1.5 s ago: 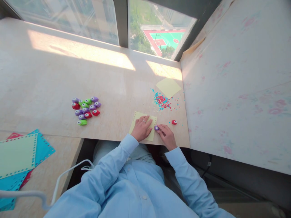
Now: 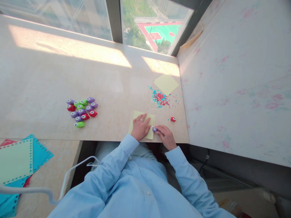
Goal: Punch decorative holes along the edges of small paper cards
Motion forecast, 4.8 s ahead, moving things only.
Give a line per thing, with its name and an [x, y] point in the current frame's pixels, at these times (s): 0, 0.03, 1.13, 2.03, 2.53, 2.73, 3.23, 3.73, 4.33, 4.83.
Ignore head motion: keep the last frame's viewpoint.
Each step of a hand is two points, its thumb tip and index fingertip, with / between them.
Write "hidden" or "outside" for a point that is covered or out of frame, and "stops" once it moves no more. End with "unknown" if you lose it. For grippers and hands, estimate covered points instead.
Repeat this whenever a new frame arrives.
purple craft punch: [155, 130] [155, 130] [171, 126] [183, 124] stops
red craft punch: [173, 119] [173, 119] [173, 119] [173, 119] [171, 120] [166, 121] [157, 124] [155, 126] [153, 128] [153, 128]
left hand: [150, 126]/[151, 119] [150, 126]/[150, 119] [149, 129]/[148, 121] [149, 130]/[148, 121] [151, 135]/[149, 121] [151, 133]/[148, 121] [151, 134]/[148, 121] [151, 136]/[148, 120] [151, 137]/[148, 121] [152, 138]/[148, 121]
right hand: [157, 131]/[154, 127] [157, 131]/[154, 127] [174, 128]/[170, 122] [182, 125]/[183, 120] [172, 121]/[171, 118] [167, 123]/[166, 119] [158, 126]/[156, 123] [158, 127]/[155, 124] [154, 130]/[152, 127] [154, 129]/[153, 126]

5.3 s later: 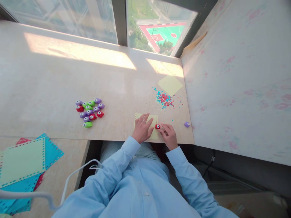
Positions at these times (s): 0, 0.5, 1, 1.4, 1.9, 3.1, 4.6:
red craft punch: [158, 127] [157, 128] [158, 127] [157, 127] [157, 127] [158, 126] [142, 129]
left hand: [154, 128]/[153, 120] [150, 126]/[151, 119] [150, 125]/[151, 119] [150, 125]/[151, 120] [150, 125]/[151, 120] [150, 125]/[151, 119] [139, 129]/[141, 124]
right hand: [160, 130]/[160, 124] [160, 129]/[157, 125] [159, 129]/[158, 125] [160, 126]/[162, 126] [157, 125]/[160, 128] [157, 125]/[159, 125] [141, 133]/[140, 124]

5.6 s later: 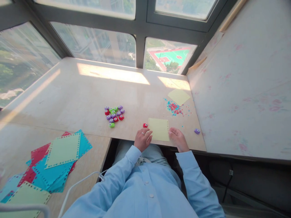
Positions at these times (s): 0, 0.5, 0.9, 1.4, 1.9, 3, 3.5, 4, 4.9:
left hand: [151, 135]/[152, 132] [153, 139]/[154, 136] [150, 136]/[152, 133] [145, 126]/[146, 123] [145, 126]/[146, 124] [147, 127]/[145, 123] [145, 122]/[144, 122] [147, 123]/[145, 123] [148, 123]/[144, 123]
right hand: [168, 132]/[171, 129] [169, 129]/[168, 129] [167, 130]/[166, 130] [167, 130]/[166, 129] [164, 128]/[163, 128] [155, 131]/[153, 127] [160, 129]/[157, 126] stops

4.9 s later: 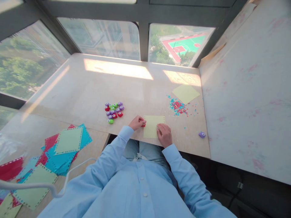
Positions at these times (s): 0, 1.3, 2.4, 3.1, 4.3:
red craft punch: [144, 124] [123, 114] stops
purple craft punch: [110, 117] [110, 117] [110, 117] [111, 118] [138, 126]
left hand: [147, 122]/[143, 121] [119, 113]/[120, 113] [125, 118]/[125, 116] [112, 120]/[110, 115] [142, 127]/[139, 124]
right hand: [158, 129]/[156, 126] [160, 129]/[156, 126] [174, 137]/[170, 136] stops

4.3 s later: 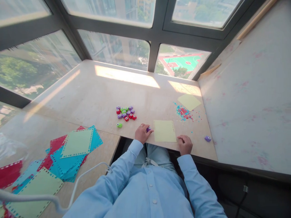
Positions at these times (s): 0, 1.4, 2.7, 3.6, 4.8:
pale yellow paper card: [165, 131] [164, 132] [167, 135] [163, 131] [166, 124]
purple craft punch: [148, 129] [150, 129] [151, 130] [151, 127] [153, 122]
left hand: [152, 130]/[149, 127] [150, 132]/[152, 128] [162, 140]/[159, 142] [149, 128]/[151, 124] [151, 123]/[154, 120]
right hand: [181, 139]/[178, 139] [158, 145]/[158, 136] [177, 136]/[176, 134] [172, 132]/[170, 130] [175, 126]/[173, 124]

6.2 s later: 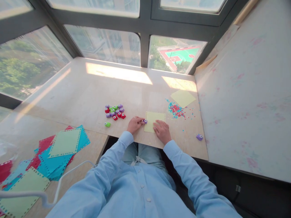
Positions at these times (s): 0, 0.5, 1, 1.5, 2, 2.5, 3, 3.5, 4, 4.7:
left hand: [144, 122]/[145, 120] [144, 121]/[146, 119] [144, 122]/[146, 120] [144, 122]/[145, 119] [144, 118]/[143, 117] [147, 117]/[143, 118] [147, 119]/[143, 119] [147, 118]/[144, 119] [143, 117]/[143, 120] [152, 122]/[149, 120]

